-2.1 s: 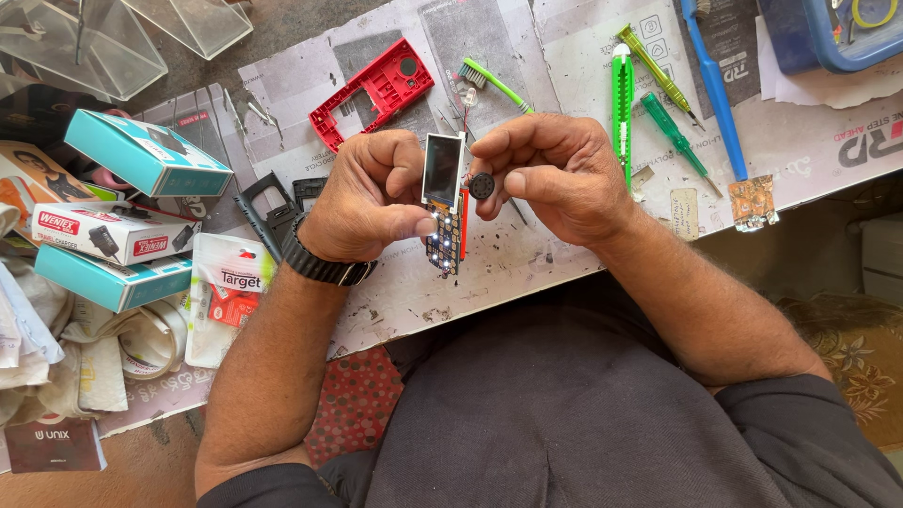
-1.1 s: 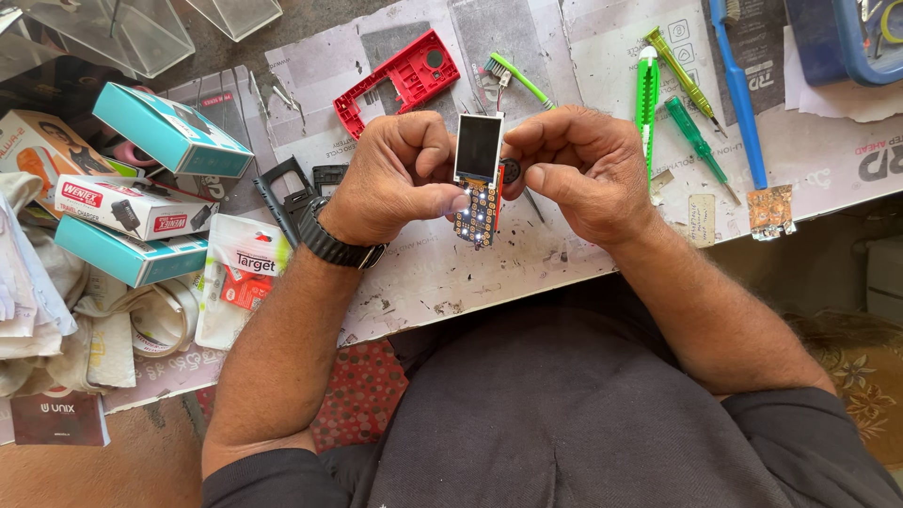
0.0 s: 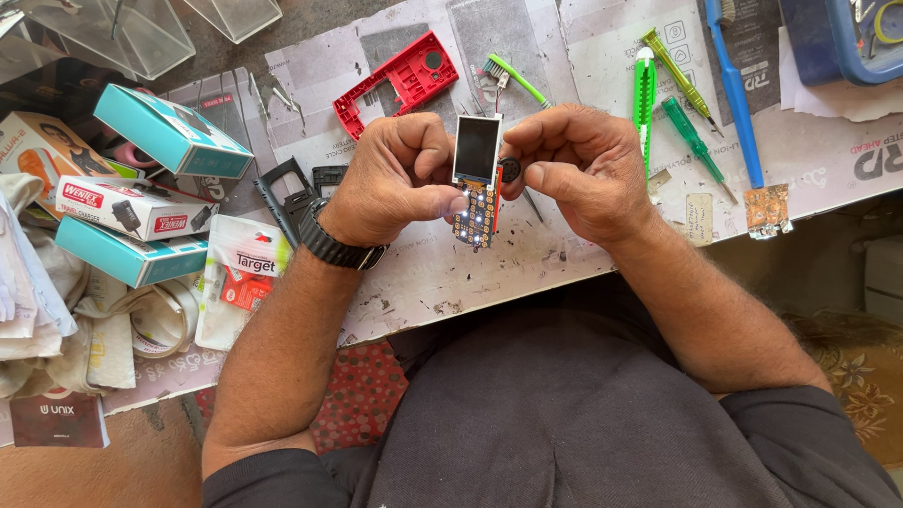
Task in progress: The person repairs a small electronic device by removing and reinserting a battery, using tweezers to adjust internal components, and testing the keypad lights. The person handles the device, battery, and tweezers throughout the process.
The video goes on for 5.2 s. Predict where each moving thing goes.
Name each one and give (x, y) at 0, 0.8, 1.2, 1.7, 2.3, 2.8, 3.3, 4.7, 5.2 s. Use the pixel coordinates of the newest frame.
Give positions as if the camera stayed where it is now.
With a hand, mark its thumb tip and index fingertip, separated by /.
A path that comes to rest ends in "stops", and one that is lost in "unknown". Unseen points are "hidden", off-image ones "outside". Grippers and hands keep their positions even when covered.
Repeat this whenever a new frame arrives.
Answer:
phone circuit board with screen and lit keypad: (477, 181) (475, 177) (474, 178) (466, 183) (466, 186) (467, 188) (466, 187) (486, 162) (482, 172)
left hand: (465, 204)/(421, 177) (464, 199)/(419, 174) (461, 200)/(419, 174) (450, 204)/(409, 173) (452, 210)/(410, 176) (450, 209)/(409, 178) (448, 210)/(409, 179) (470, 180)/(426, 176) (470, 180)/(426, 180)
right hand: (533, 172)/(517, 137) (529, 172)/(515, 135) (528, 171)/(513, 135) (531, 174)/(514, 139) (531, 175)/(515, 138) (530, 175)/(515, 138) (529, 175)/(515, 138) (526, 148)/(509, 118) (515, 165)/(506, 135)

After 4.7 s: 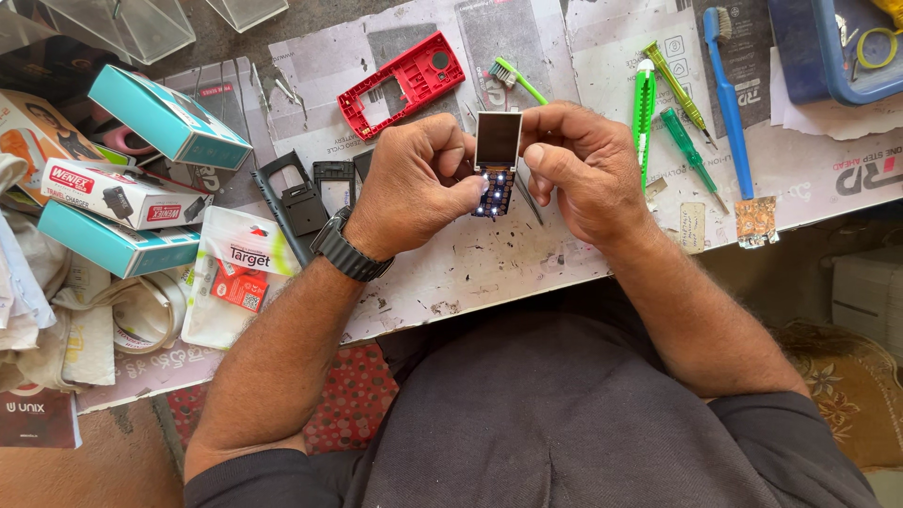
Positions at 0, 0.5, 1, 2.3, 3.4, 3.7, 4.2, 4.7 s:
phone circuit board with screen and lit keypad: (495, 165) (492, 174) (490, 167) (487, 168) (456, 127) (458, 131) (459, 126) (459, 121)
metal tweezers: (526, 195) (526, 195) (526, 195) (526, 195) (515, 175) (516, 183) (543, 198) (531, 190)
left hand: (479, 182)/(437, 176) (478, 182)/(436, 181) (480, 180)/(434, 178) (474, 178)/(434, 179) (447, 144)/(396, 147) (446, 143)/(402, 151) (447, 140)/(406, 148) (446, 135)/(403, 146)
right hand: (535, 154)/(518, 123) (525, 169)/(518, 139) (523, 168)/(518, 142) (524, 169)/(518, 140) (511, 193)/(495, 135) (520, 200)/(494, 167) (545, 187)/(529, 177) (529, 200)/(520, 194)

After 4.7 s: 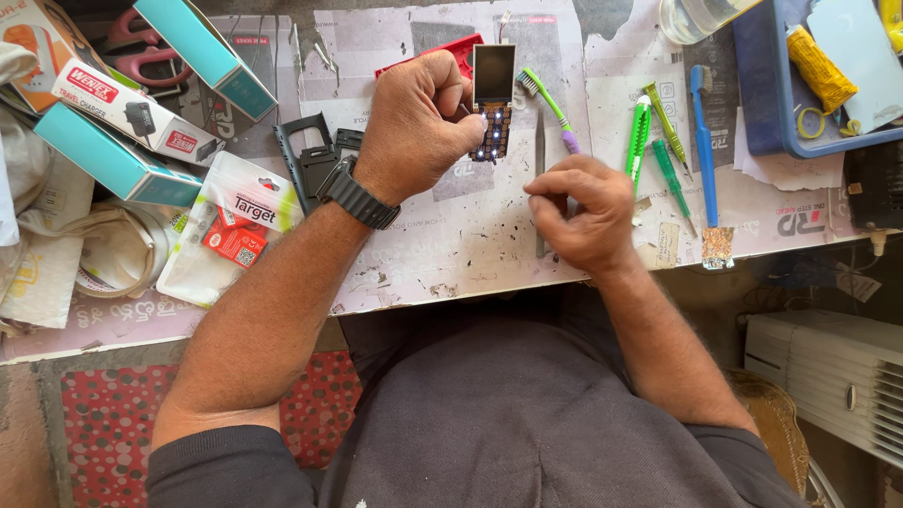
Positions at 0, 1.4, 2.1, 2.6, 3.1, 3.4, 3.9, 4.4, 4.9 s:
phone circuit board with screen and lit keypad: (492, 104) (509, 124) (509, 125) (507, 132) (508, 136) (509, 137) (509, 138) (509, 137) (507, 147)
metal tweezers: (540, 183) (542, 165) stops
left hand: (474, 118)/(438, 117) (497, 121)/(455, 122) (502, 127)/(453, 122) (502, 136)/(452, 126) (498, 140)/(454, 130) (499, 139)/(454, 130) (500, 142)/(456, 132) (498, 140)/(455, 134) (498, 148)/(455, 140)
right hand: (539, 193)/(534, 184) (515, 117)/(534, 97) (520, 149)/(535, 129) (524, 156)/(546, 128) (518, 159)/(544, 130) (514, 157)/(543, 130) (516, 158)/(544, 130) (515, 157)/(545, 130) (526, 145)/(557, 117)

